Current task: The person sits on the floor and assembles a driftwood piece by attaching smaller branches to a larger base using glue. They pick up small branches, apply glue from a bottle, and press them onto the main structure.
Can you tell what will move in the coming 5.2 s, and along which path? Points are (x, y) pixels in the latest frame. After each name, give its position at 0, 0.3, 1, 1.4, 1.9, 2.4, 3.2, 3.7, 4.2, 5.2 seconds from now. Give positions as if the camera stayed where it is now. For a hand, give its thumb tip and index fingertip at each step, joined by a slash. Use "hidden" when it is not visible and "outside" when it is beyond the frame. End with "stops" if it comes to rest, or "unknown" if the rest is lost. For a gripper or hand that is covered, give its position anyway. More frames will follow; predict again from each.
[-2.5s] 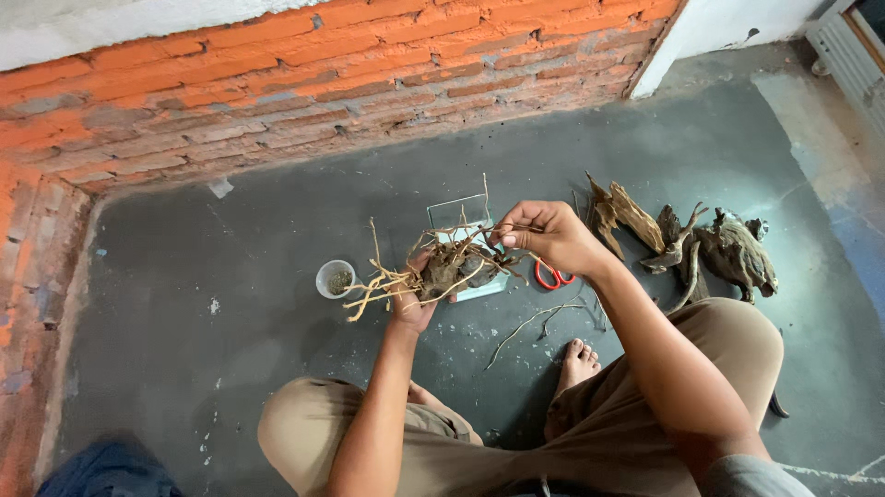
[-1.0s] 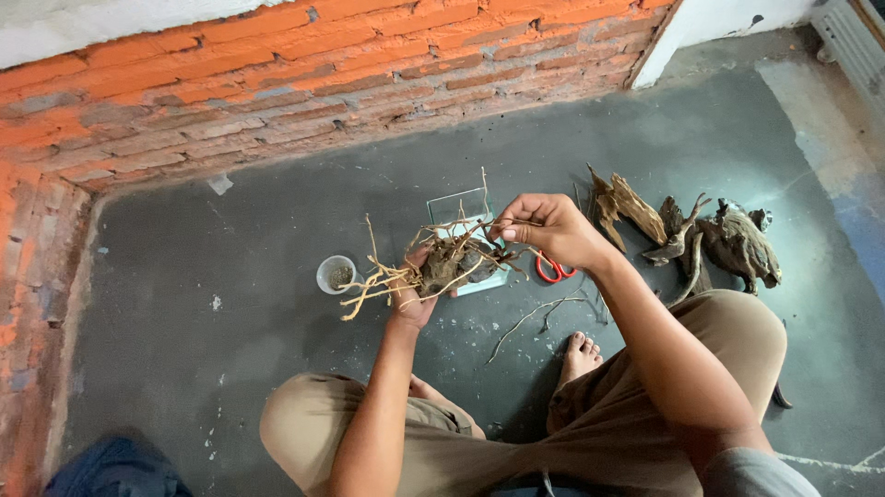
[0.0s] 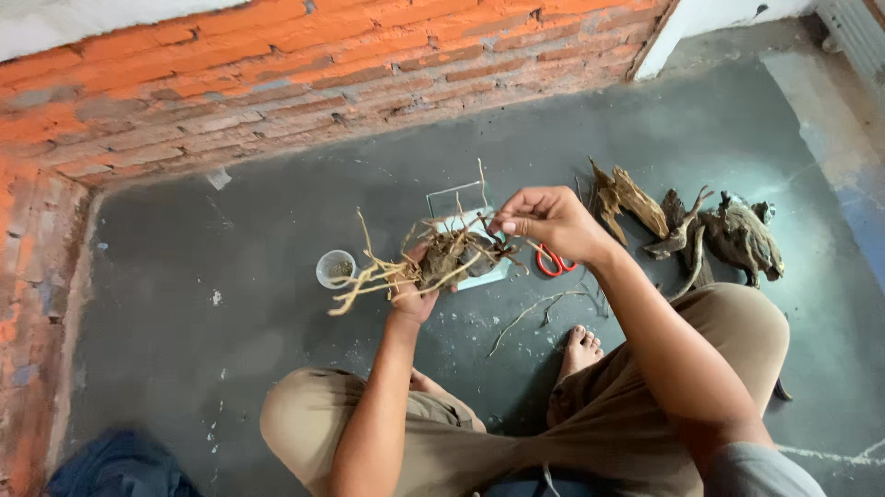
driftwood base with stone and attached branches: (454, 257) (454, 250) (460, 244) (453, 234) (445, 225) (444, 229) (435, 231) (431, 233) (421, 237) (445, 216)
small thin dark twig: (485, 226) hidden hidden hidden hidden hidden hidden hidden (464, 263) hidden
left hand: (423, 253)/(439, 249) (415, 253)/(429, 248) (401, 246)/(427, 243) (407, 246)/(430, 243) (407, 250)/(427, 247) (404, 248)/(428, 246) (393, 245)/(415, 238) (389, 244)/(410, 237) (384, 246)/(405, 238) (425, 219)/(445, 222)
right hand: (501, 233)/(497, 225) (537, 185)/(534, 189) (520, 257)/(519, 264) (485, 339)/(485, 333) (472, 336)/(473, 328) (472, 324)/(471, 318) (493, 244)/(491, 234) (492, 285)/(478, 284) (483, 268)/(474, 262) (502, 212)/(500, 212)

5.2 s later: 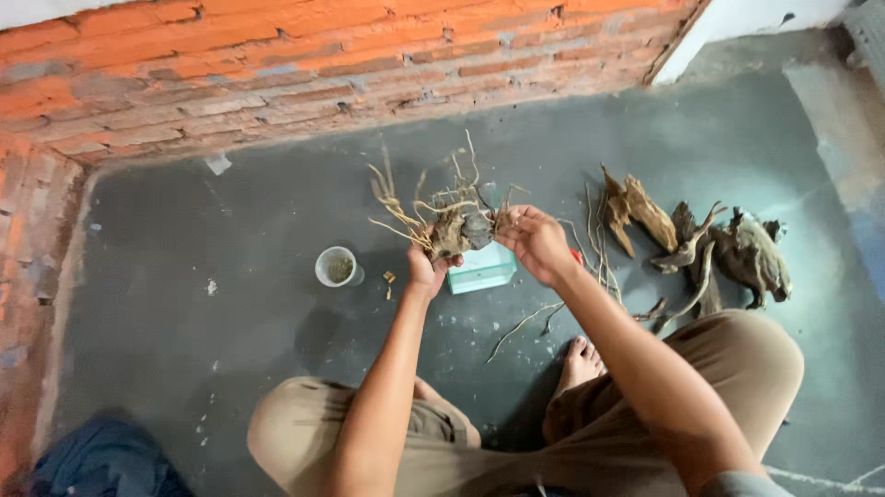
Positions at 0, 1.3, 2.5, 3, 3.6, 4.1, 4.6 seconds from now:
driftwood base with stone and attached branches: (458, 231) (473, 220) (466, 223) stops
left hand: (431, 222)/(452, 227) (426, 207)/(425, 201) (459, 246)/(443, 230) (457, 303)/(436, 304) (488, 246)/(488, 232) (479, 257)/(481, 255) (468, 265)/(471, 268)
right hand: (513, 220)/(510, 221) (511, 211)/(511, 211) (520, 203)/(518, 201) (564, 141)/(558, 137) (490, 249)/(484, 238) (485, 248)/(483, 242) (490, 248)/(498, 238)

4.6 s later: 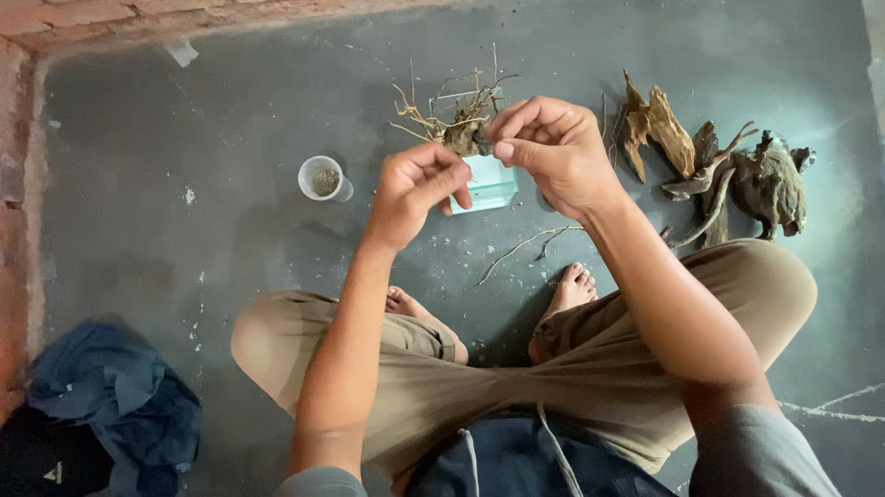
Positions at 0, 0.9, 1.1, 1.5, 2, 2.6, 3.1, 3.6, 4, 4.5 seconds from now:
left hand: (467, 175)/(471, 179) (422, 165)/(422, 162) (430, 156)/(431, 149) (422, 155)/(425, 155) (418, 157)/(423, 165) (442, 194)/(442, 207) (460, 199)/(463, 199) (462, 193)/(463, 194) (463, 190)/(466, 191) (466, 180)/(469, 179)
right hand: (494, 155)/(505, 143) (647, 120)/(646, 93) (652, 102)/(647, 82) (648, 84)/(643, 64) (642, 68)/(634, 65) (533, 181)/(528, 176) (514, 181)/(512, 175) (510, 189)/(508, 188) (511, 188)/(510, 187) (486, 170)/(488, 163)

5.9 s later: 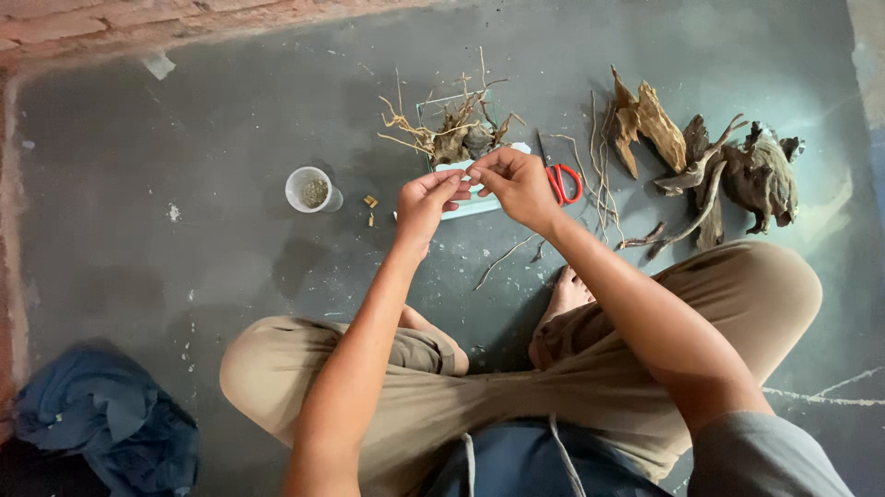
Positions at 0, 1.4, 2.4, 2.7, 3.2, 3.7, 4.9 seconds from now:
driftwood base with stone and attached branches: (462, 141) (463, 141) (454, 134) (453, 118) (470, 165) (466, 172) (448, 144)
small thin dark twig: (466, 178) hidden hidden hidden (533, 113) (519, 134) (542, 113)
left hand: (459, 183)/(463, 177) (485, 166)/(446, 111) (472, 155)/(438, 114) (463, 146)/(438, 103) (474, 204)/(451, 144) (475, 209)/(451, 151) (466, 181)/(431, 138)
right hand: (472, 177)/(474, 172) (503, 192)/(503, 194) (517, 176)/(513, 174) (548, 121)/(549, 120) (562, 119)/(560, 112) (539, 141)/(533, 135) (558, 119)/(557, 114)

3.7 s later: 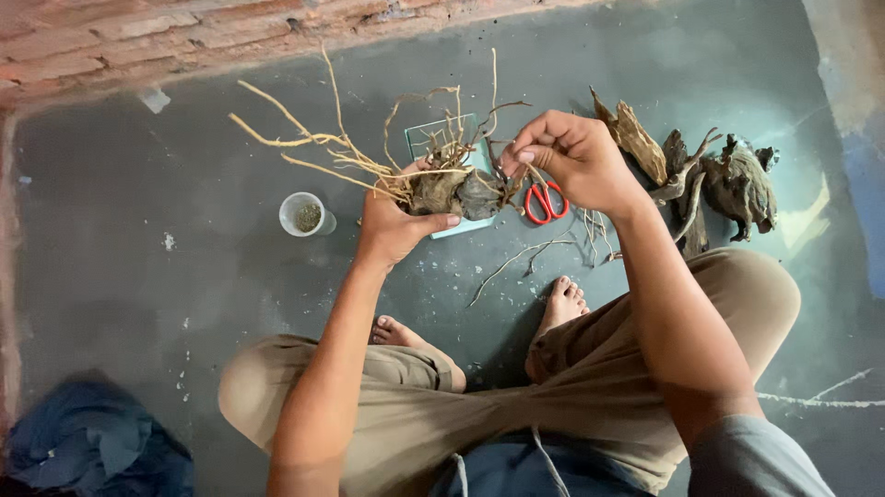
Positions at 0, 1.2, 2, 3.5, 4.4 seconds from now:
driftwood base with stone and attached branches: (451, 192) (432, 166) (420, 162) (426, 165) (427, 167)
small thin dark twig: (498, 155) (519, 135) (480, 135) (475, 142) (474, 147)
left hand: (461, 227)/(436, 173) (452, 200)/(417, 161) (445, 187)/(397, 161) (459, 192)/(402, 165) (461, 193)/(408, 166)
right hand: (517, 160)/(511, 156) (534, 140)/(533, 135) (485, 156)/(490, 153) (479, 153)/(483, 160) (478, 158)/(484, 164)

